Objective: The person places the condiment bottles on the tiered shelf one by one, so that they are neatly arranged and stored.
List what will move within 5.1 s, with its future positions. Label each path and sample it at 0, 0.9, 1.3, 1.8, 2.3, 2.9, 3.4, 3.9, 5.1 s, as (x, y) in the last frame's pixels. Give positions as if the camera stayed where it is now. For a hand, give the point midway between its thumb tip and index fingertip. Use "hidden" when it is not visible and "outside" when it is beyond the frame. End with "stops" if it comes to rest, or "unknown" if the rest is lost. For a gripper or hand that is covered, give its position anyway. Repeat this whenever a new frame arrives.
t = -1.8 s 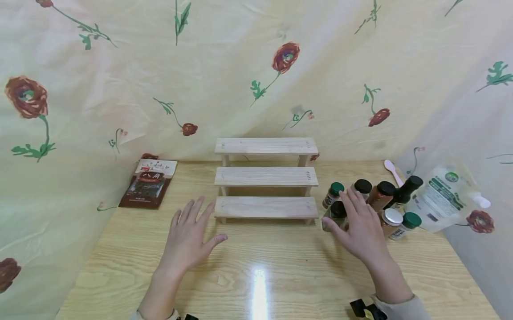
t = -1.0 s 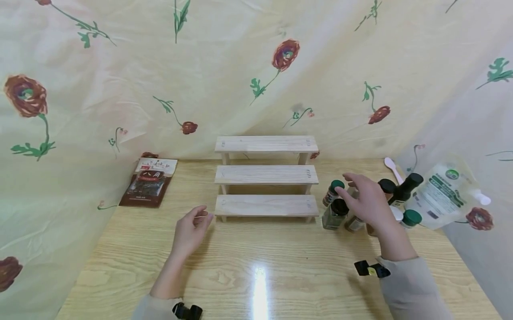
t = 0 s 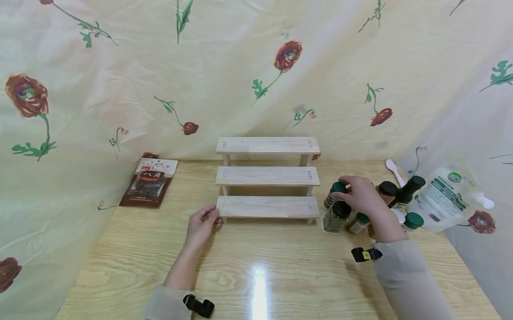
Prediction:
small green-capped spice bottle with white label: (334, 194) (334, 189) (336, 181) (336, 172) (336, 165) (329, 158) (321, 150) (310, 144) (281, 135)
right hand: (342, 188) (342, 183) (344, 175) (346, 165) (347, 156) (340, 147) (330, 139) (318, 133) (287, 125)

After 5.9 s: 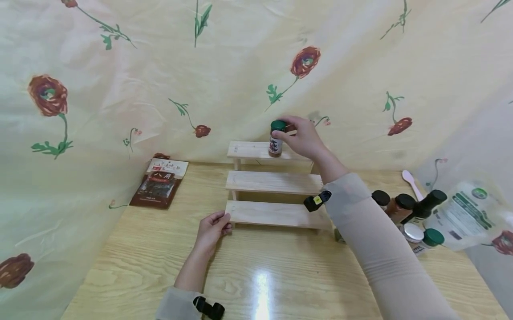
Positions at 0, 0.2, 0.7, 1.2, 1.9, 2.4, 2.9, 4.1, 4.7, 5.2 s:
small green-capped spice bottle with white label: (277, 139) (276, 139) (267, 138) (257, 136) (250, 135) stops
right hand: (282, 128) (281, 129) (271, 129) (263, 138) (257, 140) (265, 140) (279, 144) (313, 156) (331, 160) (345, 162)

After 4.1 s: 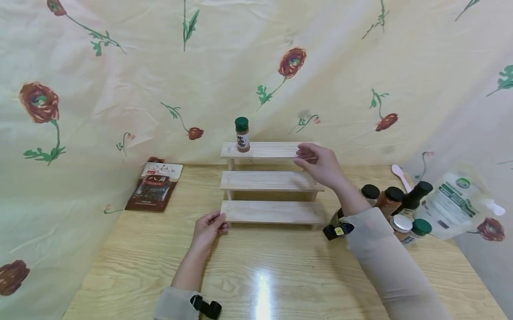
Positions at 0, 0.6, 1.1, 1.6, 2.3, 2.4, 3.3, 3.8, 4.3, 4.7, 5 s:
right hand: (304, 154) (321, 157) (335, 159) (348, 161) (366, 166) (369, 167) (379, 177) (374, 185) (372, 192) (368, 195) (365, 195)

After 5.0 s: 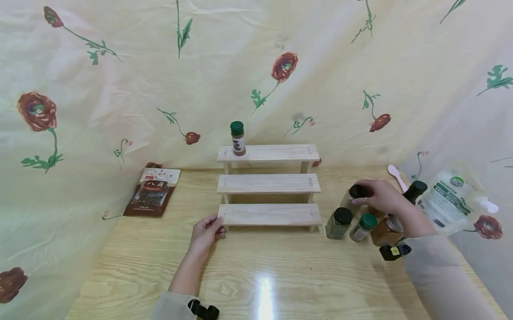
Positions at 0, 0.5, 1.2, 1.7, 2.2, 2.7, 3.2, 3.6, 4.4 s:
black-capped jar of beige powder: (354, 198) (351, 198) (350, 193) (350, 182) (347, 173) (340, 163) (331, 155) (323, 150) (303, 143)
right hand: (360, 195) (359, 195) (359, 187) (360, 175) (358, 164) (350, 152) (340, 144) (332, 140) (310, 134)

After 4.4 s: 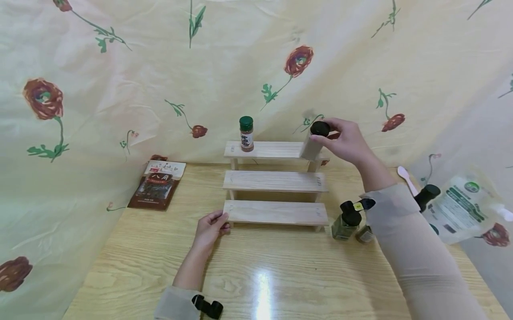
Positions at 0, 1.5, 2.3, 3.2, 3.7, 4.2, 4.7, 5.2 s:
black-capped jar of beige powder: (315, 141) (278, 134) stops
right hand: (322, 132) (283, 125) (286, 124) (320, 143) (338, 151) (359, 159) (377, 169) (393, 180)

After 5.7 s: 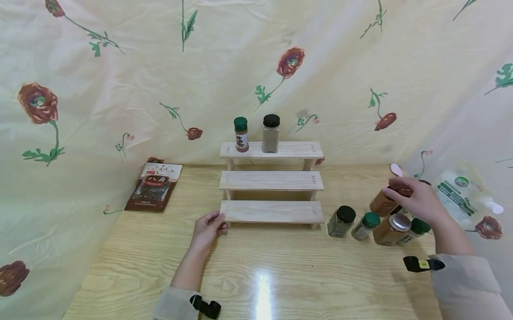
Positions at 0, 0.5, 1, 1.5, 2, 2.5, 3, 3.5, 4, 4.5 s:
black-capped jar of red-brown powder: (386, 201) (386, 201) (376, 202) (375, 201) (376, 193) (375, 177) (366, 165) (354, 153) (340, 143) (324, 136)
right hand: (394, 186) (395, 187) (387, 192) (382, 195) (385, 186) (387, 166) (379, 153) (369, 140) (354, 131) (338, 124)

